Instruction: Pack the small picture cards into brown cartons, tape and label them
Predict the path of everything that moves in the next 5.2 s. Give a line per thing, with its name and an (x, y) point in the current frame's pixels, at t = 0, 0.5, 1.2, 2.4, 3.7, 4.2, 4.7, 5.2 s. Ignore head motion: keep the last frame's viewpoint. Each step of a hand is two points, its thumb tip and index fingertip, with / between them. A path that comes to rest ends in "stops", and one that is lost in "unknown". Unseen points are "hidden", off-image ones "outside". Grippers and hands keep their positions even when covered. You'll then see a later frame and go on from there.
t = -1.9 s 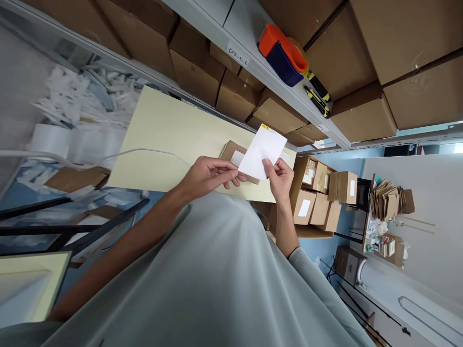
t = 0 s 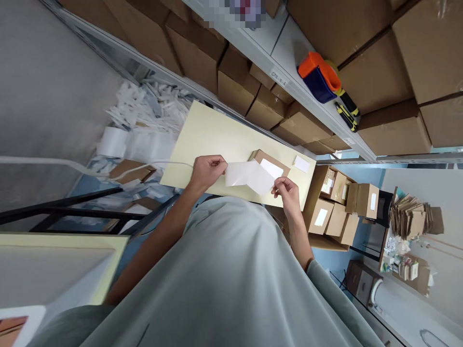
white adhesive label: (260, 178) (253, 161) (293, 164) (307, 175) (271, 173) (269, 174) (269, 172) (273, 169)
white label backing paper: (237, 174) (151, 97) hidden hidden hidden hidden hidden hidden
left hand: (224, 166)/(223, 170) (93, 55)/(115, 92) (266, 155)/(259, 159) (267, 182)/(259, 173) (261, 168)/(259, 168) (260, 168)/(258, 168) (259, 167)/(258, 167) (274, 181)/(274, 169)
right hand: (276, 182)/(276, 185) (270, 170)/(270, 176) (287, 179)/(285, 182) (312, 180)/(307, 181) (281, 180)/(280, 182) (279, 181)/(277, 181) (278, 180)/(276, 181) (270, 176)/(271, 167)

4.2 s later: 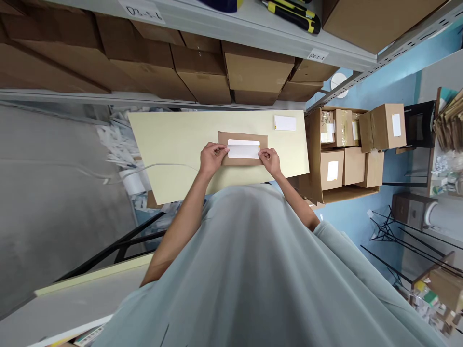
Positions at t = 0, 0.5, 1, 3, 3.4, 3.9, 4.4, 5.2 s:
small taped brown carton: (243, 149) (243, 149) (243, 149) (337, 197) (356, 208) (345, 186) (342, 186) (357, 188)
white adhesive label: (243, 150) (243, 149) (244, 144) (351, 198) (367, 203) hidden hidden hidden
left hand: (228, 149)/(227, 150) (228, 148)/(228, 149) (249, 157)/(245, 143) (333, 209)/(326, 199) (358, 222)/(351, 210) (353, 193)/(345, 187) (355, 194)/(345, 186) (337, 180)/(334, 171)
right hand: (259, 153)/(258, 154) (259, 152)/(258, 154) (245, 153)/(242, 141) (355, 223)/(357, 211) (377, 215)/(378, 209) (366, 182)/(362, 178) (359, 192)/(365, 177) (372, 202)/(380, 186)

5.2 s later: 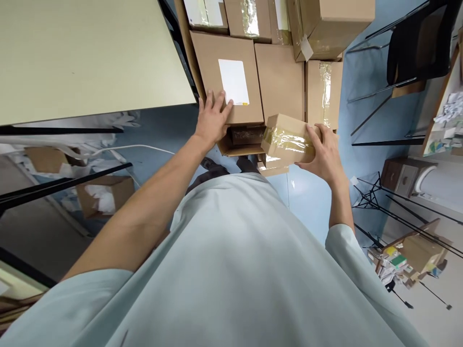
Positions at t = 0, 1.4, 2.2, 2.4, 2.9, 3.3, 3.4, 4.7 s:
small taped brown carton: (289, 139) (247, 138) (244, 146) stops
left hand: (237, 119)/(231, 102) (234, 120)/(230, 100) (228, 122)/(232, 104) (201, 114)/(207, 109) unknown
right hand: (293, 159)/(303, 123) (255, 145)/(251, 136) (268, 135)/(272, 134) (260, 132)/(260, 128) outside unknown

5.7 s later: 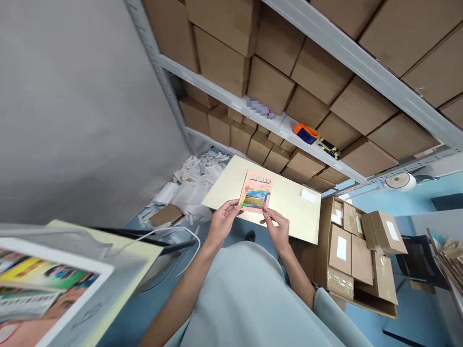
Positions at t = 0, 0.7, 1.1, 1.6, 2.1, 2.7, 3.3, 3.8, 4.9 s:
pink picture card pack: (256, 191) (285, 166) (288, 167) (275, 169) (283, 165) (282, 173) (287, 166) (281, 175) (280, 170)
left hand: (242, 205)/(242, 203) (284, 167)/(279, 171) (282, 175)/(282, 173) (270, 160)/(268, 164) (283, 167)/(282, 164) (282, 162)/(278, 169) (287, 172)/(288, 171) (277, 166)/(273, 172) (275, 157)/(271, 159)
right hand: (264, 215)/(261, 208) (294, 179)/(291, 176) (285, 167)/(282, 171) (280, 165)/(276, 168) (279, 167)/(281, 163) (294, 166)/(286, 169) (284, 166)/(283, 166) (290, 167)/(285, 172) (294, 164)/(286, 169)

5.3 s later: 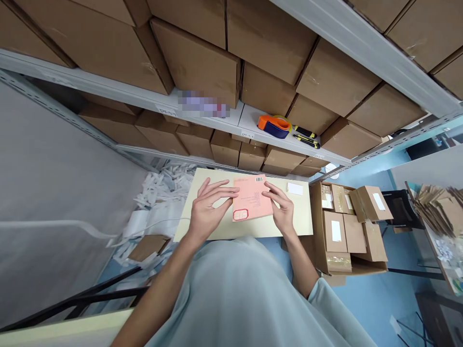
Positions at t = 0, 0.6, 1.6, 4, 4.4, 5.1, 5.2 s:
pink picture card pack: (252, 198) (254, 195) (230, 191) (227, 194) stops
translucent white foam wrap sheet: hidden hidden hidden (108, 215) (166, 212) (248, 206) (249, 208)
left hand: (234, 195)/(236, 199) (243, 197)/(242, 195) unknown
right hand: (266, 197)/(260, 195) (269, 198)/(266, 196) (232, 195)/(234, 192) (120, 192)/(132, 209) (224, 198)/(229, 192) (285, 218)/(282, 205) (295, 210)/(291, 207)

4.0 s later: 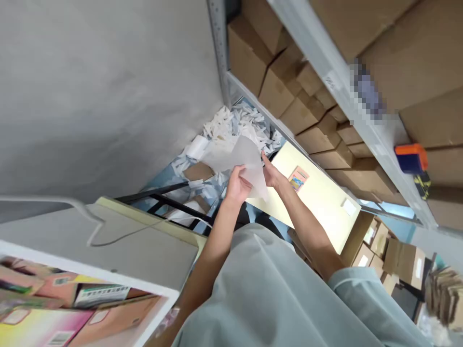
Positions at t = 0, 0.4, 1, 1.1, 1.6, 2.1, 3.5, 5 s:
pink picture card pack: (298, 178) (298, 178) (298, 178) (298, 178) (298, 178) (298, 178) (332, 224) (339, 226)
translucent white foam wrap sheet: (240, 162) (316, 207) (340, 219) (331, 216) (307, 211) (306, 208) (306, 208) (310, 209)
left hand: (245, 166)/(247, 165) (329, 221)/(323, 224) unknown
right hand: (256, 146)/(249, 162) (353, 217)/(345, 205) (355, 244)/(357, 230) (360, 239)/(355, 233) (342, 231)/(340, 236) (311, 207)/(310, 206) unknown

